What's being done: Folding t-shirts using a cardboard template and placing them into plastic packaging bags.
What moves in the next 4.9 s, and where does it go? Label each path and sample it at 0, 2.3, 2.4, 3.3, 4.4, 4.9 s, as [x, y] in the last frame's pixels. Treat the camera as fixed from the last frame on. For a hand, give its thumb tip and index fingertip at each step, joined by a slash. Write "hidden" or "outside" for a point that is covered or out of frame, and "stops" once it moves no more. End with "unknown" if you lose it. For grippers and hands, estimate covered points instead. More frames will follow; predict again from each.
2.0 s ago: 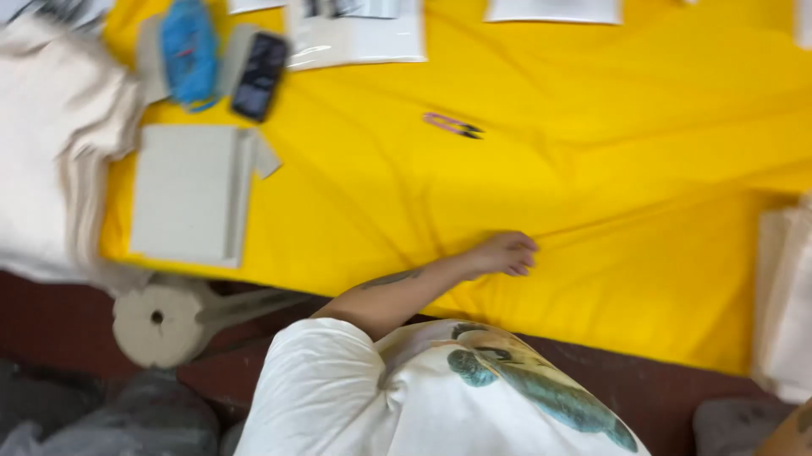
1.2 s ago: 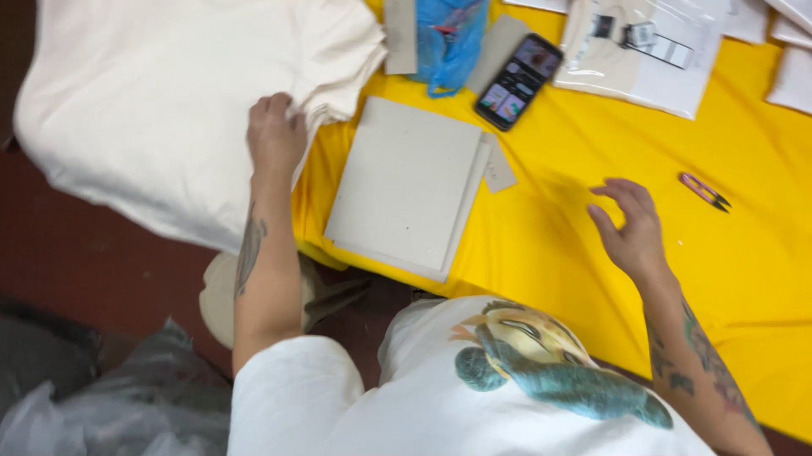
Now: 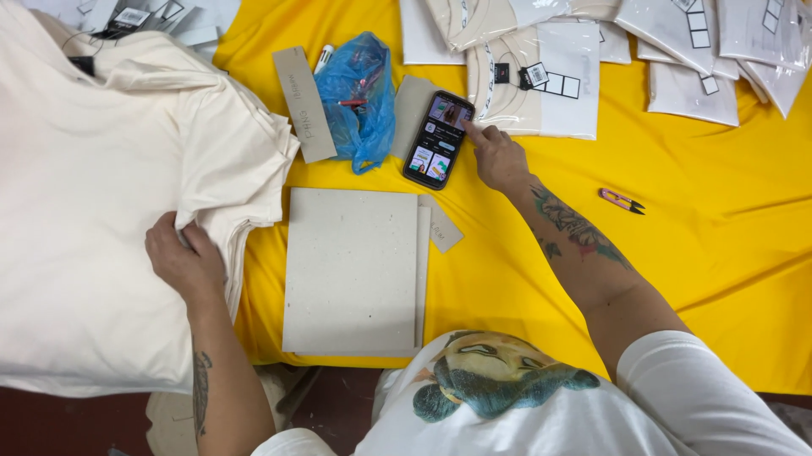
cream t-shirt with pink print: [95, 209] [656, 169] [612, 205] [541, 261] [567, 255] [567, 255]
left hand: [182, 224]/[178, 217] [579, 232]/[588, 218] [524, 300]/[561, 275] [466, 355]/[446, 359] [411, 272]/[384, 255] [400, 277]/[399, 281]
right hand: [475, 149]/[466, 123] outside outside [725, 358]/[726, 370] [693, 335]/[716, 310] [697, 336]/[717, 313]

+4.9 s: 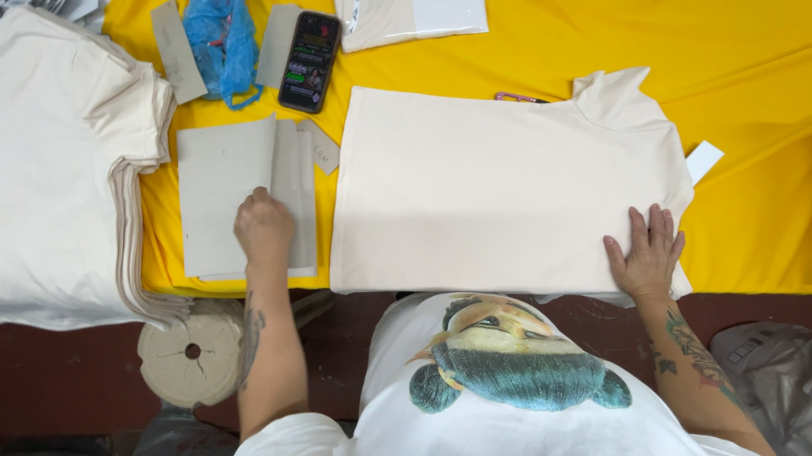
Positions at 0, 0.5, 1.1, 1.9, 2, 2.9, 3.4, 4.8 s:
cream t-shirt with pink print: [507, 190] [507, 190] [497, 150] [575, 151] [575, 151] [556, 192] [537, 211] [537, 178]
gray cardboard sheet: [231, 196] [455, 215] [640, 239] [656, 240] [655, 239] [671, 248] [619, 283] [619, 218]
left hand: [268, 204]/[270, 207] [453, 237]/[460, 215] [623, 185]/[628, 171] [632, 186]/[644, 167] [626, 181]/[640, 161] [619, 221]/[627, 206] [591, 256]/[597, 249] [354, 100]/[354, 100]
right hand: [609, 238]/[634, 210] [511, 232]/[512, 221] [674, 294]/[690, 296] [615, 221]/[638, 201] [616, 221]/[639, 200] [609, 220]/[625, 210] [622, 224]/[637, 238] [689, 165]/[715, 164]

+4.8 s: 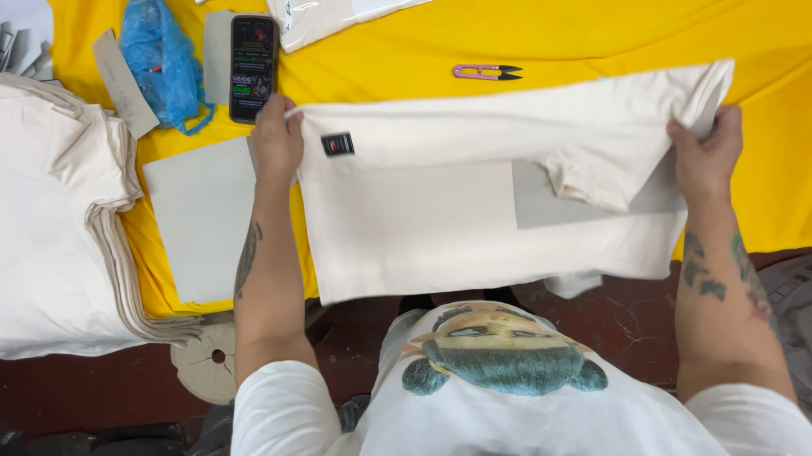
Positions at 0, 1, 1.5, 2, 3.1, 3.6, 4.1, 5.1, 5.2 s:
cream t-shirt with pink print: [495, 171] [524, 170] [528, 171] [529, 172] [502, 179] [505, 181] [522, 177] [509, 151] [500, 148]
gray cardboard sheet: [590, 203] [583, 196] [622, 194] [627, 189] [531, 181] [531, 181] [531, 181] hidden hidden
left hand: [295, 115]/[294, 115] [564, 181]/[585, 179] [569, 209]/[597, 173] [555, 202]/[602, 175] [567, 207]/[576, 183] [577, 265]/[575, 255] [548, 262]/[532, 302] [458, 221]/[467, 194] [359, 242]/[365, 222]
right hand: [675, 125]/[705, 121] [691, 135]/[692, 117] [669, 206]/[727, 164] [683, 221]/[710, 180] [623, 139]/[659, 115] [626, 143]/[619, 131] [634, 138]/[629, 127] [635, 135]/[629, 126] [644, 128]/[642, 124]

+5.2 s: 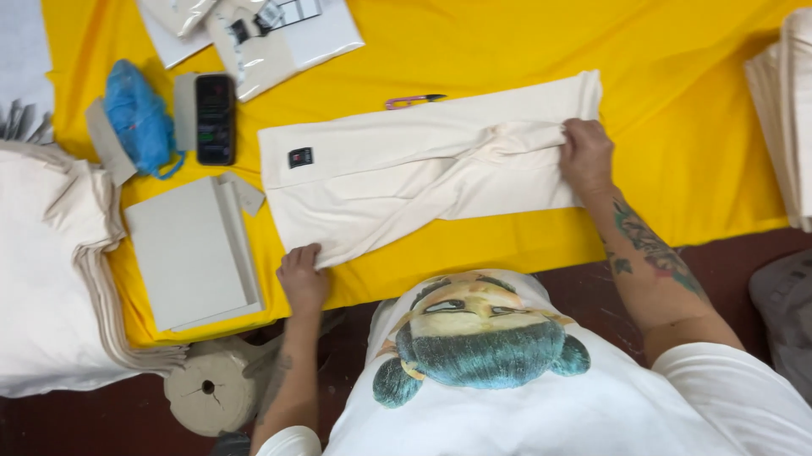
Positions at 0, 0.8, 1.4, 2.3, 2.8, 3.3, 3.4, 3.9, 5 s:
cream t-shirt with pink print: [431, 165] [414, 159] [427, 153] [440, 156] [427, 161] [422, 154] [428, 155] [425, 164] [417, 165]
left hand: [317, 262]/[320, 243] [266, 213]/[250, 195] [257, 227]/[259, 199] unknown
right hand: [565, 135]/[562, 131] [550, 123]/[554, 121] [557, 115]/[562, 117] [561, 121]/[564, 125] [550, 126]/[552, 125] [546, 122]/[553, 120] [545, 122]/[553, 121] [544, 121]/[548, 120] [446, 207]/[441, 178]

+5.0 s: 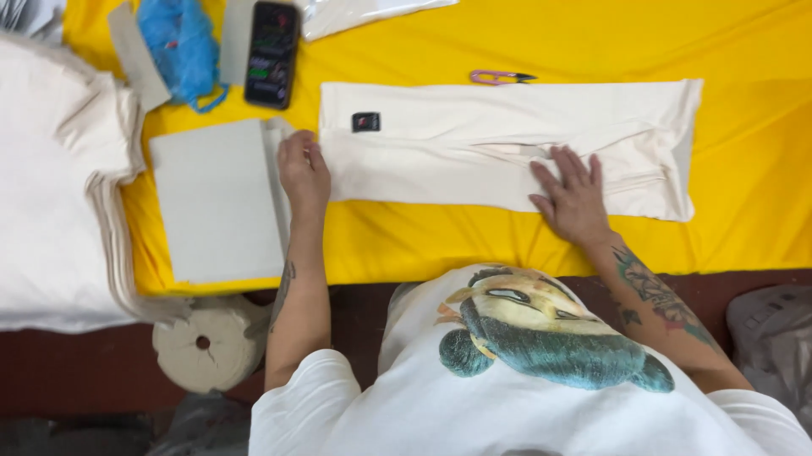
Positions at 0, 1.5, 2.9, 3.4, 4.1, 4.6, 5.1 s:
cream t-shirt with pink print: [507, 146] [584, 135] [662, 141] [655, 136] [658, 139] [661, 142] [651, 149]
left hand: [321, 148]/[319, 134] [476, 94]/[480, 64] [591, 215]/[616, 180] [631, 186]/[647, 145] [592, 195]/[599, 183] [587, 145]/[570, 134] [631, 160]/[659, 173]
right hand: [526, 195]/[529, 163] [523, 240]/[538, 201] [759, 156]/[783, 152] [750, 107]/[775, 100] [694, 137]/[720, 105] [699, 161]/[720, 139] [767, 178]/[735, 170]

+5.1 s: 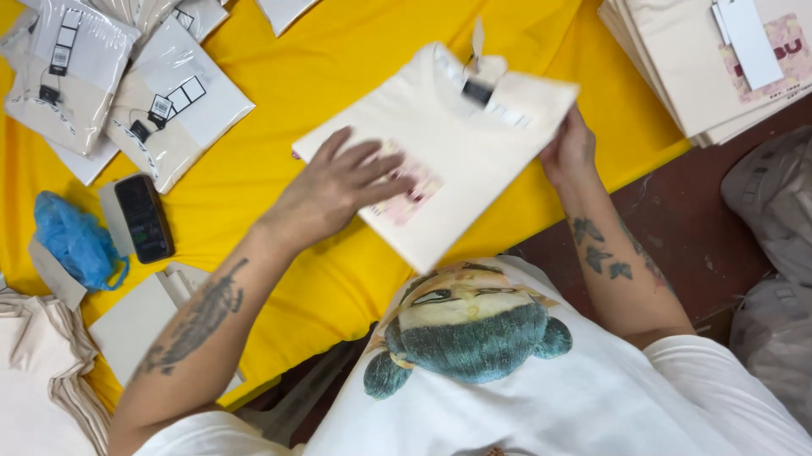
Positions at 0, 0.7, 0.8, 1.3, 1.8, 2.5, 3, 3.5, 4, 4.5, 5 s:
cream t-shirt with pink print: [434, 149] [382, 184] [382, 187] [374, 186] [378, 186] [364, 192] [361, 189] [360, 185] [360, 194] [367, 202] [436, 153]
left hand: [371, 190]/[406, 186] [316, 235]/[314, 232] [304, 231]/[298, 229] [437, 161]/[431, 120] [346, 178]/[331, 161] [391, 140]/[395, 146] [398, 131]/[399, 135] [420, 211]/[436, 203] [436, 219]/[447, 215] [322, 176]/[309, 162] [440, 269]/[453, 242]
right hand: [577, 108]/[549, 114] [478, 183]/[490, 168] [482, 184]/[490, 173] [460, 148]/[462, 129] [437, 142]/[458, 131] [420, 163]/[408, 153] [396, 175]/[391, 163] [437, 207]/[437, 191] [413, 209]/[406, 182] [430, 225]/[446, 198] [338, 89]/[336, 47]

